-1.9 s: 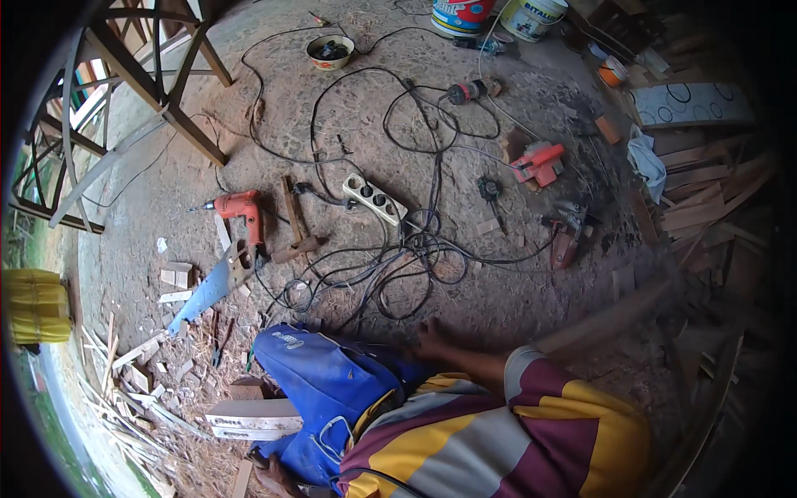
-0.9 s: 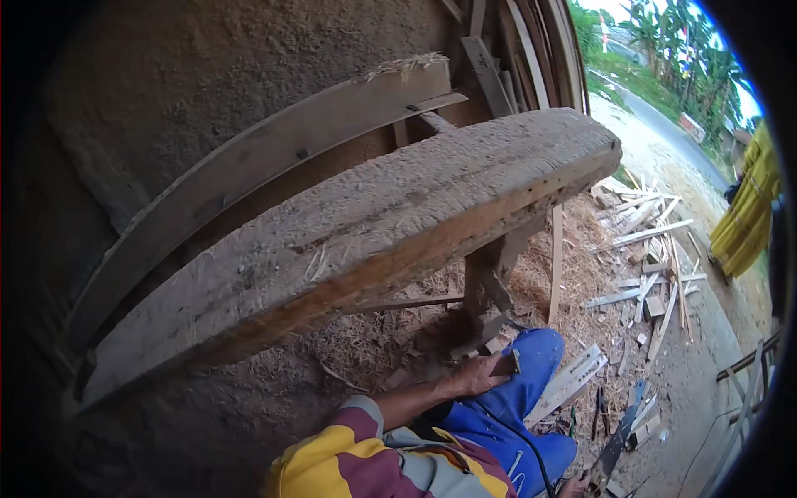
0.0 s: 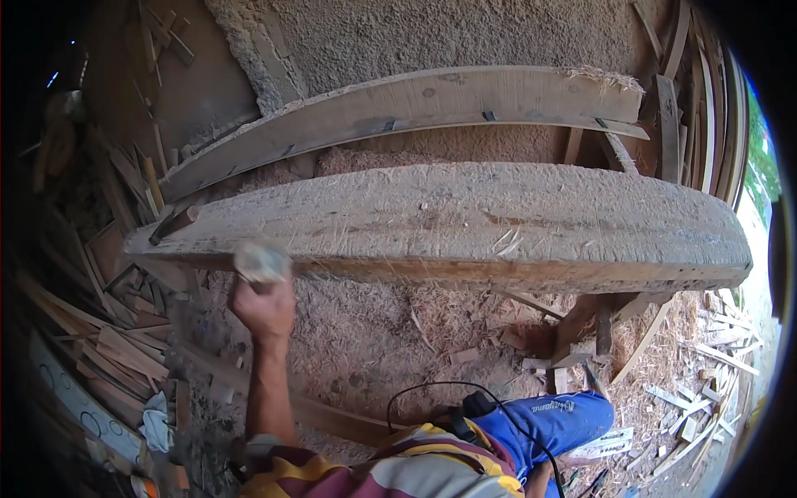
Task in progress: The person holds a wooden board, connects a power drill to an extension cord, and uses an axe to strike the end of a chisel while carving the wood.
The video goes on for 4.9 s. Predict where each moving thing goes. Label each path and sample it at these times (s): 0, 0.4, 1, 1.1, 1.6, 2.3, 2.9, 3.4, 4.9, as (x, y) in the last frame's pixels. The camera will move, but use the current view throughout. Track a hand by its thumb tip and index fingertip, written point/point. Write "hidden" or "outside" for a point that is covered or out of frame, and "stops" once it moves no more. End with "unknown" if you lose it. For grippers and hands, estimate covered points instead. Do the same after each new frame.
chisel with mushroomed wooden handle: (261, 265) (163, 195) (230, 196) (255, 194) (620, 169) hidden outside (660, 423) (642, 451)
small axe with wooden handle: (172, 225) hidden hidden hidden (526, 213) hidden outside outside outside
pale wooden board with drilled holes: (600, 446) (603, 441) (593, 446) (592, 444) (591, 443) (613, 460) stops
left hand: (284, 262)/(266, 262) (181, 199)/(171, 206) (245, 210)/(244, 202) (275, 228)/(275, 207) (603, 188)/(597, 158) unknown
right hand: (556, 454)/(574, 462) (560, 450)/(577, 460) (559, 444)/(574, 457) stops

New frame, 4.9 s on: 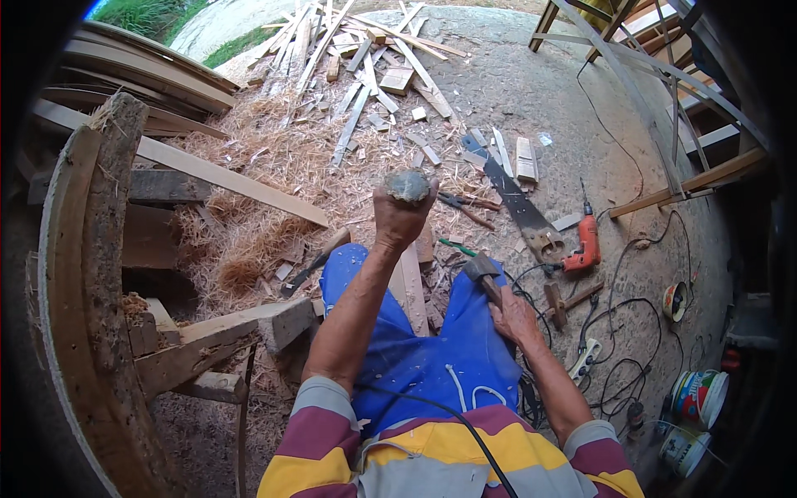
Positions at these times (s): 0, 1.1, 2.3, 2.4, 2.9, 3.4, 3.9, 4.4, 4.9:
chisel with mushroomed wooden handle: (406, 189) (400, 194) hidden hidden (392, 126) (383, 140) (385, 138) (376, 139) (399, 139)
small axe with wooden handle: (488, 281) (476, 179) (430, 202) (432, 208) (517, 248) (503, 265) (503, 267) (503, 270) (480, 200)
left hand: (429, 180)/(419, 195) (427, 190)/(421, 194) (431, 201)/(427, 190) (423, 201)/(419, 196) (420, 138)/(402, 118) (414, 130)/(405, 142) (413, 129)/(405, 138) (402, 125)/(397, 137) (422, 133)/(413, 140)
right hand: (492, 308)/(503, 294) (476, 248)/(490, 184) (468, 239)/(458, 200) (470, 244)/(462, 209) (498, 291)/(509, 259) (487, 302)/(494, 273) (485, 303)/(494, 276) (487, 305)/(495, 279) (486, 244)/(497, 198)

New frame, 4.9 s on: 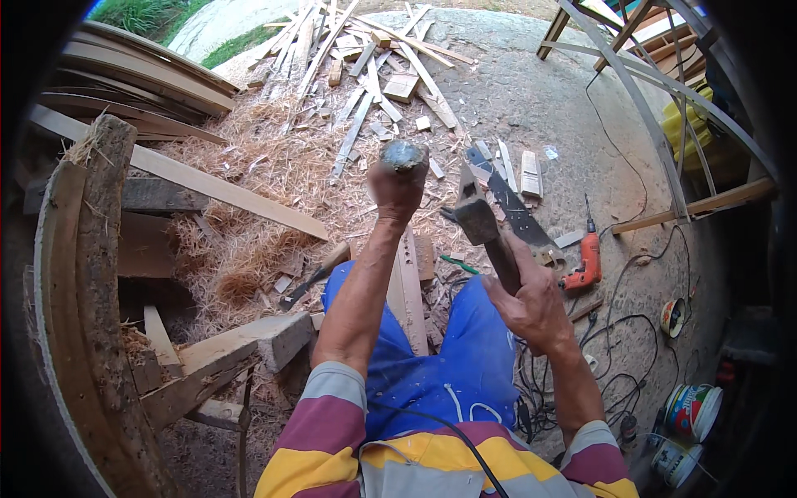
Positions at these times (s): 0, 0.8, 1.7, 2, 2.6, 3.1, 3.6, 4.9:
chisel with mushroomed wooden handle: (402, 158) (399, 168) (403, 171) (397, 187) (395, 188) (395, 189) (391, 191) (399, 187)
small axe with wooden handle: (486, 233) (448, 80) (503, 279) (499, 290) (495, 289) (497, 290) (470, 242) (419, 169)
left hand: (427, 152)/(417, 159) (423, 165)/(415, 163) (435, 173)/(409, 159) (432, 183)/(420, 195) (425, 183)/(418, 193) (427, 183)/(420, 198) (424, 184)/(416, 192) (424, 175)/(419, 171)
right hand: (490, 279)/(503, 232) (485, 161)/(499, 118) (481, 324)/(491, 288) (480, 331)/(489, 297) (476, 328)/(485, 297) (479, 327)/(487, 297) (474, 289)/(484, 243) (468, 203)/(454, 169)

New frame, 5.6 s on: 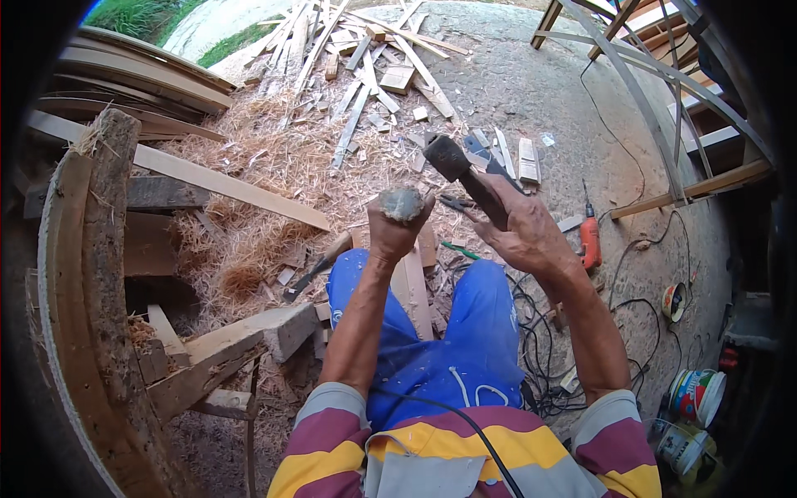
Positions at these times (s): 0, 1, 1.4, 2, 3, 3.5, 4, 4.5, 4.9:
chisel with mushroomed wooden handle: (401, 205) (398, 174) (388, 176) (401, 178) (402, 156) (411, 153) (439, 318) (348, 204) (395, 210)
small axe with wooden handle: (463, 174) (487, 196) (486, 197) (413, 147) (452, 39) (448, 18) (473, 206) (441, 251) (475, 221)
left hand: (436, 209)/(424, 216) (428, 169)/(420, 178) (423, 166)/(416, 181) (422, 171)/(417, 165) (425, 151)/(420, 150) (430, 152)/(423, 154) (463, 305)/(446, 303) (389, 188)/(373, 207) (430, 203)/(416, 219)
right hand: (479, 227)/(476, 181) (476, 246)/(484, 206) (472, 248)/(481, 209) (467, 193)/(449, 144) (456, 86)/(451, 61) (458, 83)/(453, 61) (482, 247)/(480, 208) (472, 263)/(466, 253) (474, 255)/(480, 228)

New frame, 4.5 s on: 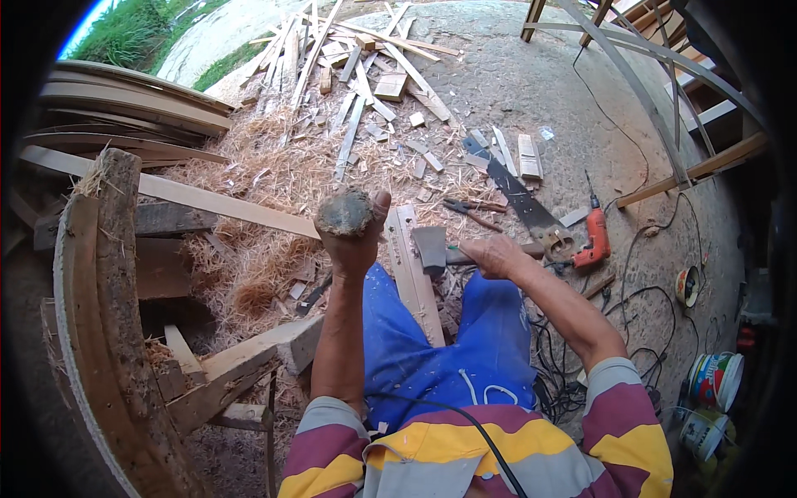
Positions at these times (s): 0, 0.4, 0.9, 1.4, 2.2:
chisel with mushroomed wooden handle: (346, 215) (394, 217) (415, 222) (398, 221) (419, 215)
small axe with wooden handle: (446, 253) (477, 221) (482, 235) (441, 239) (490, 245)
left hand: (384, 197)/(371, 217) (427, 207)/(415, 224) (444, 215)/(433, 224) (442, 224)/(437, 213) (447, 215)/(436, 223)
right hand: (478, 262)/(472, 253) (478, 255)/(483, 227) (472, 279)/(478, 250) (477, 282)/(468, 236) (489, 289)/(500, 249)

